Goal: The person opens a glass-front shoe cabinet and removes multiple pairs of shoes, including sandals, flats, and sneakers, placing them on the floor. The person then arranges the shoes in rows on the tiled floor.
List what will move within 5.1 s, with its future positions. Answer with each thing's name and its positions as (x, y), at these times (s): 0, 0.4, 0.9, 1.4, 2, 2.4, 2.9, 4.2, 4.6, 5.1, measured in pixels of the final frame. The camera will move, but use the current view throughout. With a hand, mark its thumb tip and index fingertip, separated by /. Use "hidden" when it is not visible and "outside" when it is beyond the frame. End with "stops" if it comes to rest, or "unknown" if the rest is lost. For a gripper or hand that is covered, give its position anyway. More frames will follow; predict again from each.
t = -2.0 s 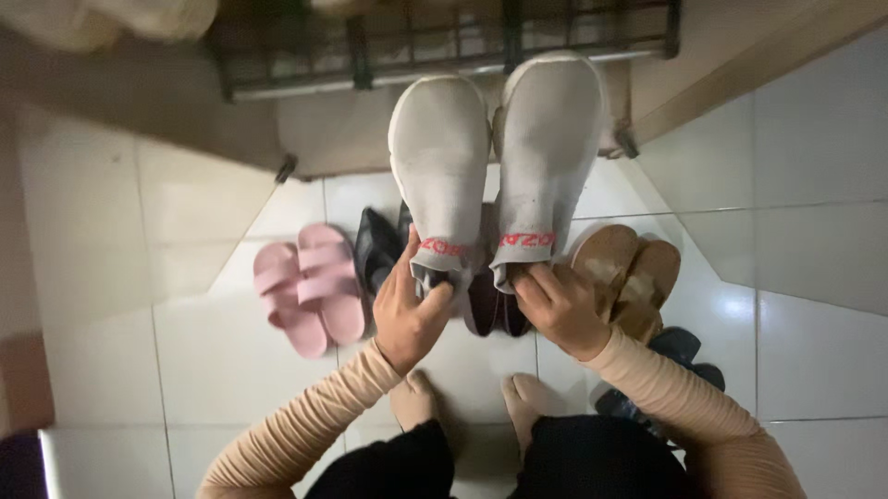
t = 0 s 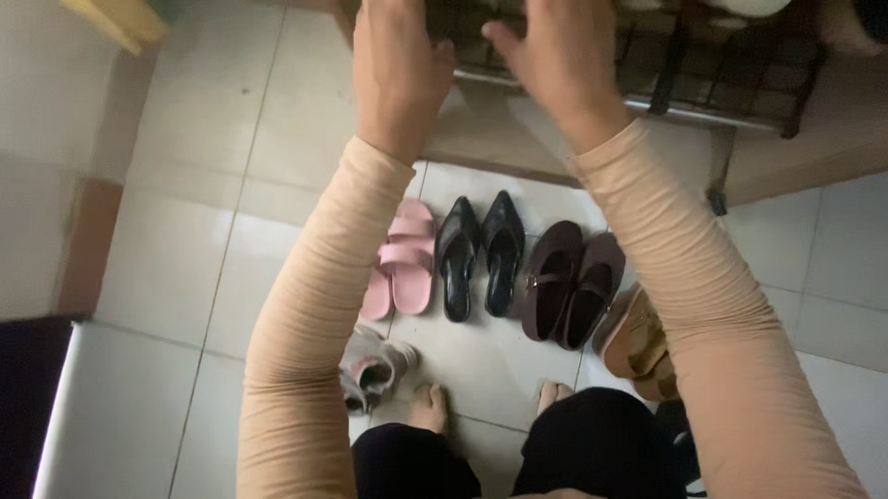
cream canvas sneaker: hidden outside outside (492, 21) (416, 295) (412, 402) (424, 368) (438, 328) stops
cream canvas sneaker: hidden outside (617, 4) (598, 46) (483, 292) (469, 397) (464, 364) (483, 303) stops
white sneaker with black stripes: (766, 4) (766, 4) (766, 4) (766, 4) (766, 4) (766, 4) (766, 4) (766, 4) outside outside
left hand: (444, 46)/outside (494, 78)/(497, 6) (514, 103)/(514, 77) (504, 150)/(487, 135) (448, 402)/(419, 380) (430, 470)/(411, 435) (449, 446)/(440, 416) (689, 45)/outside (684, 61)/(704, 7) (673, 70)/(695, 25)
right hand: (492, 28)/outside (532, 101)/(578, 10) (553, 141)/(582, 103) (541, 174)/(580, 158) (490, 409)/(513, 376) (492, 477)/(487, 431) (477, 446)/(483, 426) (723, 56)/outside (709, 87)/(776, 46) (700, 97)/(759, 64)

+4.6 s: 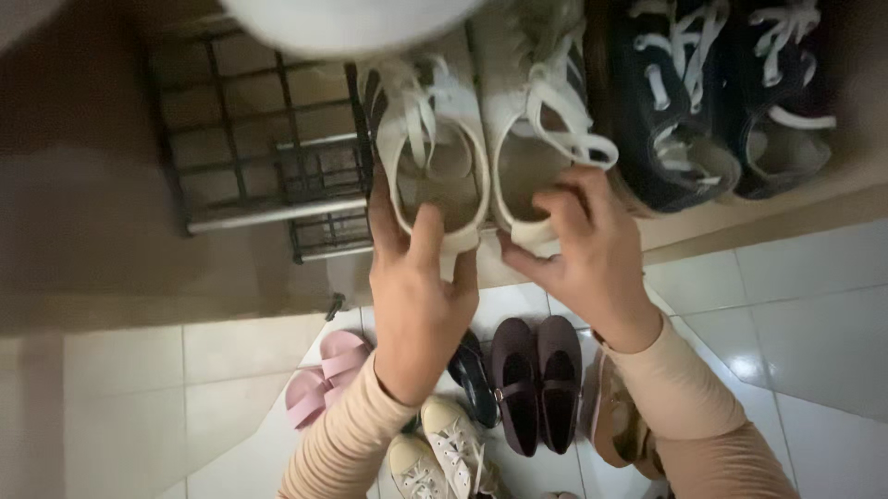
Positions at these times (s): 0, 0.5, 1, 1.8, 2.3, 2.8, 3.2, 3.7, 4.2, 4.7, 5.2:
white sneaker with black stripes: (427, 139) (441, 141) (430, 260) outside outside outside outside outside outside outside (513, 429)
white sneaker with black stripes: (538, 125) (541, 134) (527, 251) outside outside (514, 478) (508, 483) (498, 483) (501, 485) (499, 480) (518, 406)
left hand: (462, 245)/(442, 208) (461, 247)/(451, 210) (475, 347)/(457, 325) outside outside outside outside outside outside outside (523, 269)/(518, 226)
right hand: (508, 241)/(543, 198) (508, 245)/(541, 208) (512, 345)/(545, 332) outside outside outside (515, 492)/(508, 461) outside outside outside (592, 263)/(611, 231)

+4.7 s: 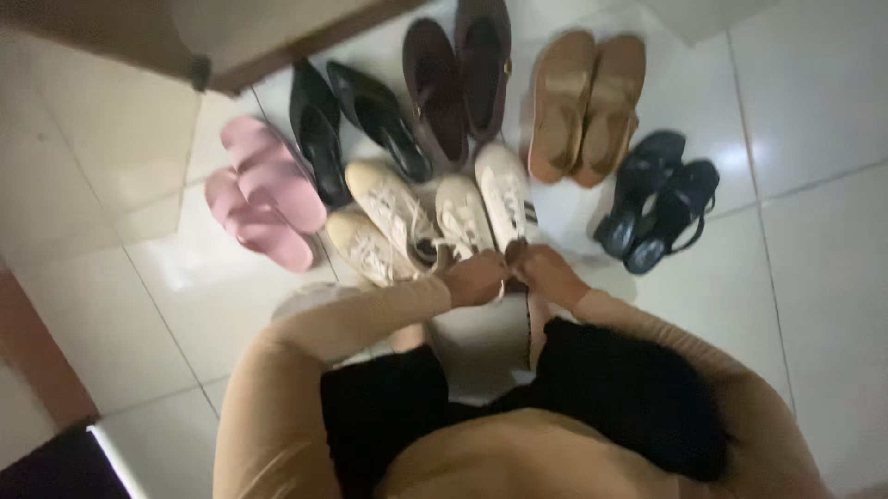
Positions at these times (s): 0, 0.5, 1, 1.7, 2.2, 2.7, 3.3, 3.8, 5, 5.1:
white sneaker with black stripes: (465, 226) (546, 124) stops
white sneaker with black stripes: (506, 198) (535, 101) stops
black canvas sneaker with white laces: hidden hidden hidden hidden hidden (666, 51) (596, 131) (557, 102) (729, 25) (729, 25)
black canvas sneaker with white laces: hidden hidden hidden hidden hidden (721, 108) (646, 158) (611, 113) outside outside

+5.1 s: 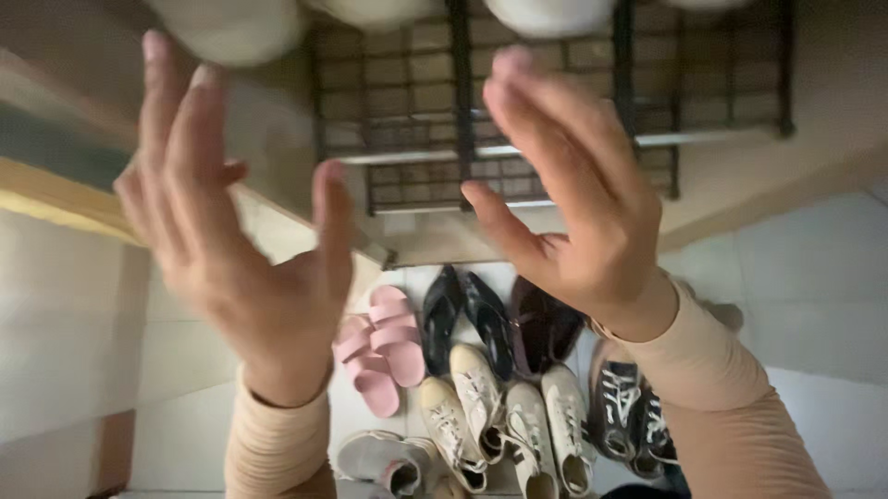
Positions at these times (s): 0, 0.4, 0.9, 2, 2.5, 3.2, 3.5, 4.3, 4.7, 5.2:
white and pink sneaker: hidden outside (250, 4) (210, 223) (222, 204) (213, 217) (226, 258) outside outside outside
white and pink sneaker: hidden outside outside (381, 144) (416, 105) (404, 113) (401, 115) (312, 477) outside (312, 484)
left hand: (321, 176)/(224, 105) (335, 123)/(263, 55) (328, 134)/(283, 73) (315, 349)/(319, 333) (321, 331)/(332, 323) (323, 314)/(310, 321) (328, 382)/(325, 376) outside outside outside
right hand: (477, 179)/(502, 98) (362, 87)/(393, 20) (354, 103)/(387, 69) (368, 272)/(408, 278) (405, 224)/(448, 218) unknown

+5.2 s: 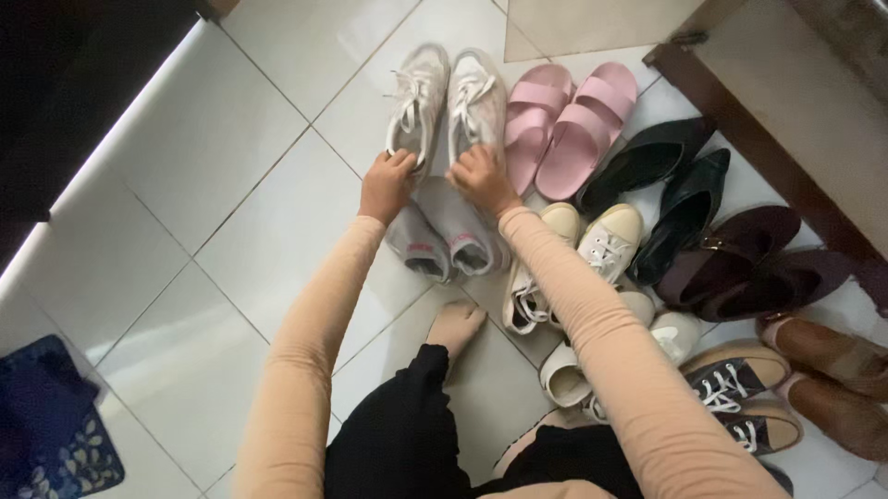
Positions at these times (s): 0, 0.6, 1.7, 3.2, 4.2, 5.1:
white and pink sneaker: (415, 108) (517, 29) stops
white and pink sneaker: (476, 111) (518, 66) stops
teal and gray running shoe: hidden hidden hidden (772, 66) (536, 71) (610, 88)
teal and gray running shoe: hidden hidden hidden outside (619, 97) hidden
left hand: (410, 177)/(411, 164) (508, 172)/(507, 143) unknown
right hand: (447, 176)/(456, 173) (566, 178)/(577, 175) unknown

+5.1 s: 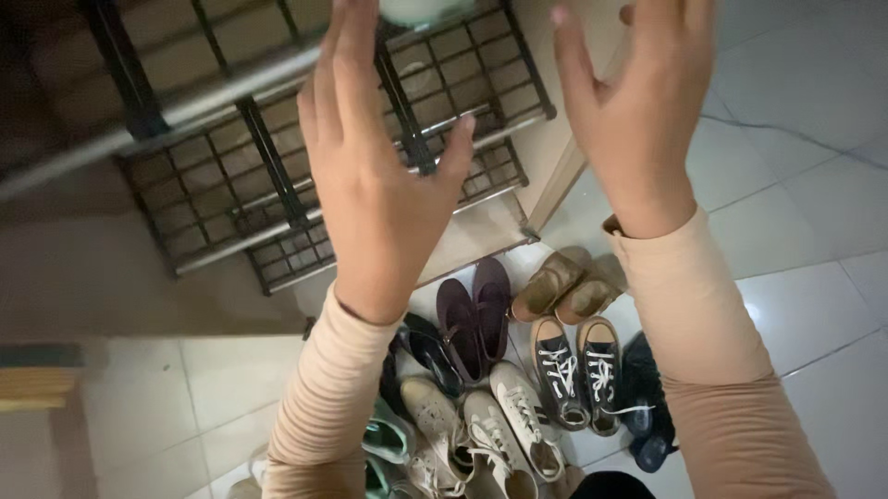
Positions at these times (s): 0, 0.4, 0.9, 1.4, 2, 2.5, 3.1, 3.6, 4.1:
white sneaker with turquoise collar: hidden (400, 60) (390, 97) (393, 198) (349, 374) (370, 419) (356, 387) (350, 469) (350, 469)
white sneaker with turquoise collar: hidden (500, 42) (512, 67) (518, 159) (434, 333) (399, 384) (388, 365) (388, 445) (388, 445)
left hand: (447, 139)/(364, 40) (460, 121)/(404, 57) (429, 171)/(412, 140) (438, 298)/(427, 285) (372, 470)/(353, 461) (419, 469)/(395, 458) (387, 433)/(365, 406) outside outside
right hand: (563, 36)/outside (499, 72)/(528, 16) (489, 127)/(511, 109) (506, 244)/(522, 244) (435, 411)/(441, 399) (431, 440)/(423, 429) (407, 408)/(392, 394) (149, 260)/(69, 215) outside

